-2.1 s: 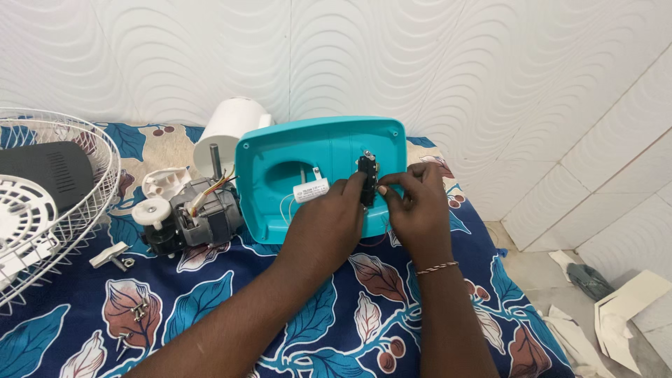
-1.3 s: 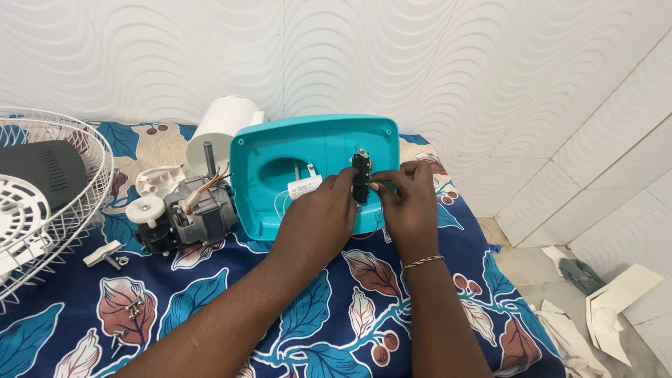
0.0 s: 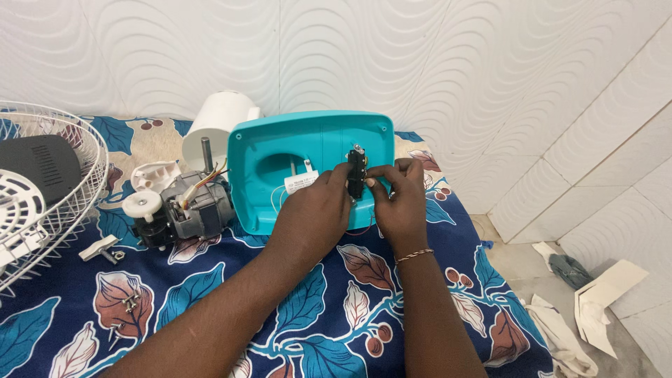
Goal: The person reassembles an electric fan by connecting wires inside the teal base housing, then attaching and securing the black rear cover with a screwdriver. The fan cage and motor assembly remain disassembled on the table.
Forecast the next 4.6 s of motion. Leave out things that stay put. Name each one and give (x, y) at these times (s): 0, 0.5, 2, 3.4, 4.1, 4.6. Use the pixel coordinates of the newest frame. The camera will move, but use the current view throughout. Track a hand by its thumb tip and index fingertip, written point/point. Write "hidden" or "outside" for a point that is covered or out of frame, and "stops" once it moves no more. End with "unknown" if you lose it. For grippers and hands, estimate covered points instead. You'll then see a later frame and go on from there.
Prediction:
thin brown wire: (363, 231) (363, 231) (363, 227) (361, 209) stops
left hand: (348, 194)/(345, 167) (346, 192)/(344, 167) (360, 197)/(338, 174) (354, 188)/(335, 183) stops

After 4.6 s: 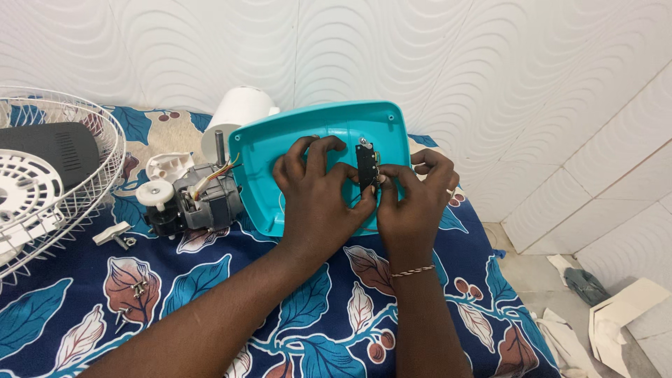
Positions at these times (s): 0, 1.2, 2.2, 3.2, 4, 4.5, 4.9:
teal fan base housing: (318, 166) (318, 167) (320, 169) (322, 174) (321, 175) (323, 176) (326, 178)
thin brown wire: (372, 217) (370, 219) hidden (370, 237) (370, 236) (371, 244) (372, 246)
left hand: (369, 192)/(351, 185) (367, 192)/(351, 187) (368, 194)/(351, 183) (359, 183)/(367, 174) (369, 181)/(367, 170) (375, 178)/(358, 176) (370, 174)/(365, 162)
right hand: (382, 178)/(381, 173) (380, 180)/(380, 174) (389, 180)/(387, 177) (375, 187)/(379, 180) (368, 186)/(376, 179) (374, 189)/(381, 183) (378, 192)/(386, 187)

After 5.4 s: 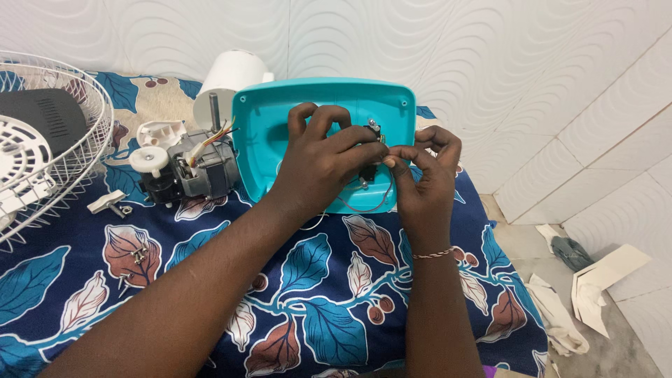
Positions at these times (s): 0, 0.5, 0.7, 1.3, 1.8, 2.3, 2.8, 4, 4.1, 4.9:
left hand: (377, 166)/(381, 151) (374, 157)/(372, 148) (372, 145)/(372, 135) (370, 168)/(359, 135) (368, 155)/(364, 119) (367, 153)/(358, 114) (363, 153)/(353, 117) (364, 157)/(353, 123) stops
right hand: (382, 160)/(388, 154) (377, 164)/(387, 159) (395, 157)/(402, 150) (384, 177)/(392, 176) (387, 177)/(393, 177) (382, 184)/(388, 184) (378, 184)/(386, 186) (373, 180)/(383, 190) (373, 177)/(382, 188) (372, 184)/(383, 181)

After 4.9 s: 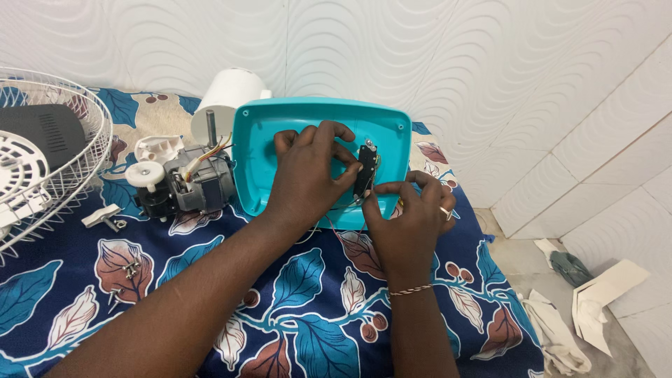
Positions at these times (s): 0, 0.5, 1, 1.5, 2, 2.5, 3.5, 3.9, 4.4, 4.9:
thin brown wire: (362, 227) (362, 225) (363, 225) (360, 228) (360, 228) (360, 228) (360, 228) (355, 237) (334, 211) (336, 204)
left hand: (358, 170)/(348, 141) (357, 170)/(348, 142) (358, 171)/(349, 143) (357, 170)/(353, 145) (333, 142)/(335, 128) (297, 256)/(273, 253) (298, 229)/(299, 222) (296, 229)/(297, 221) (296, 228)/(296, 220) (297, 233)/(294, 226)
right hand: (367, 200)/(378, 197) (370, 202)/(374, 181) (379, 199)/(376, 191) (404, 192)/(392, 184) (402, 200)/(390, 197) (394, 199)/(385, 194) (389, 203)/(380, 202) (350, 242)/(367, 219) (315, 247)/(318, 234) (321, 228)/(315, 210)

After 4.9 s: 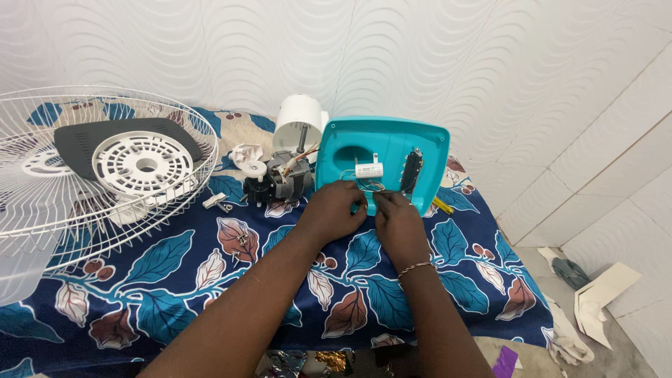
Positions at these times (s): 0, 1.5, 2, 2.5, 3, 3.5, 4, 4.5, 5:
black vented cover plate: (124, 139) (124, 139) (124, 139) (124, 139) (142, 135) (137, 130) (139, 128) (131, 117) (121, 100)
white round perforated motor cover: (144, 164) (144, 164) (144, 164) (144, 164) (144, 164) (144, 164) (144, 164) (172, 142) (149, 134)
thin brown wire: (386, 193) (398, 208) stops
left hand: (363, 211)/(360, 207) (294, 227)/(291, 223) (228, 228)/(231, 208) (189, 163)/(179, 140) (111, 196)/(103, 175) (112, 187)/(97, 176) (99, 138)/(85, 149) (97, 111)/(93, 132) (72, 74)/(76, 88)
right hand: (380, 208)/(374, 196) (366, 216)/(376, 228) stops

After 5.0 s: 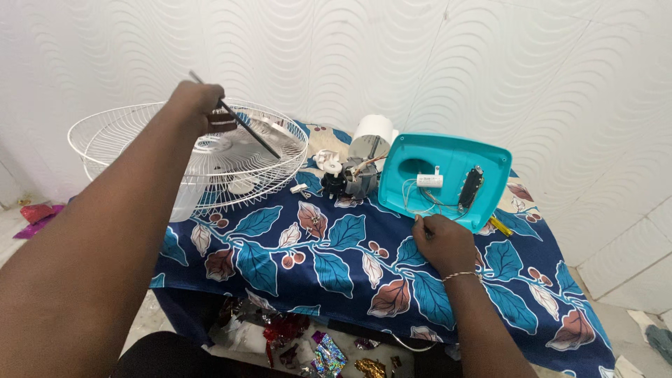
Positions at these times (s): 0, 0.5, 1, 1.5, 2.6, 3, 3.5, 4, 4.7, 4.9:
black vented cover plate: (235, 116) (224, 93) (306, 64) (403, 120) (434, 202) (546, 219) (505, 211) (437, 194) (460, 190) (482, 200)
left hand: (223, 91)/(222, 101) (218, 56)/(208, 59) (248, 25)/(250, 35) (344, 106)/(339, 111) (380, 205)/(381, 198) (376, 197)/(369, 191) (393, 158)/(397, 164) (405, 172)/(401, 172) (393, 211)/(392, 197) (381, 208)/(376, 188)
right hand: (416, 219)/(423, 228) (407, 223)/(408, 219) (382, 151)/(387, 121) (463, 124)/(465, 108) (501, 216)/(489, 206) (607, 265)/(587, 250) (589, 203)/(574, 203) (505, 155)/(507, 152) (520, 210)/(514, 201) (544, 212)/(531, 202)

